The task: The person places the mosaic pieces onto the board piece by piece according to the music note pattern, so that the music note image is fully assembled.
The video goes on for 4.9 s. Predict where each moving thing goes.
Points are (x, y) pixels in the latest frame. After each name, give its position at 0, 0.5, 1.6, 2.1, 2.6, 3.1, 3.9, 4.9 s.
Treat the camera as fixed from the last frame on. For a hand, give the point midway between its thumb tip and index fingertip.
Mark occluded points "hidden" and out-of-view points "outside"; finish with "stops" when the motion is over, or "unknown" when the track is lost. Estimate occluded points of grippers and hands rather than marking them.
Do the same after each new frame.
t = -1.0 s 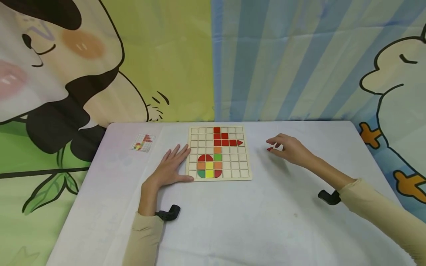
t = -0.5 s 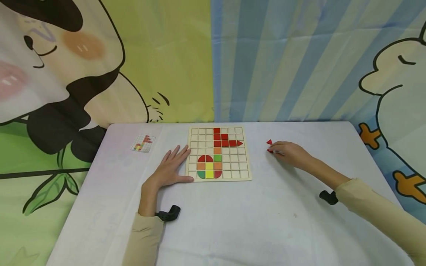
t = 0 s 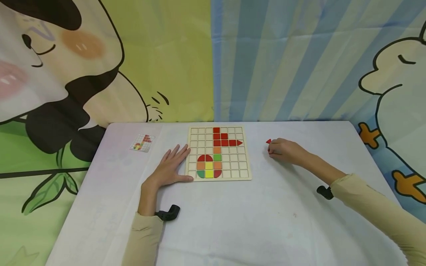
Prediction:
small red triangle mosaic piece: (270, 151) (249, 139) (231, 136) stops
small red triangle mosaic piece: (268, 141) (268, 141) (268, 141) (268, 141) (268, 141) (268, 140) (267, 141) (222, 129)
right hand: (271, 157) (245, 145) (227, 138) (231, 138) (264, 138) (268, 143) (265, 144) (219, 132)

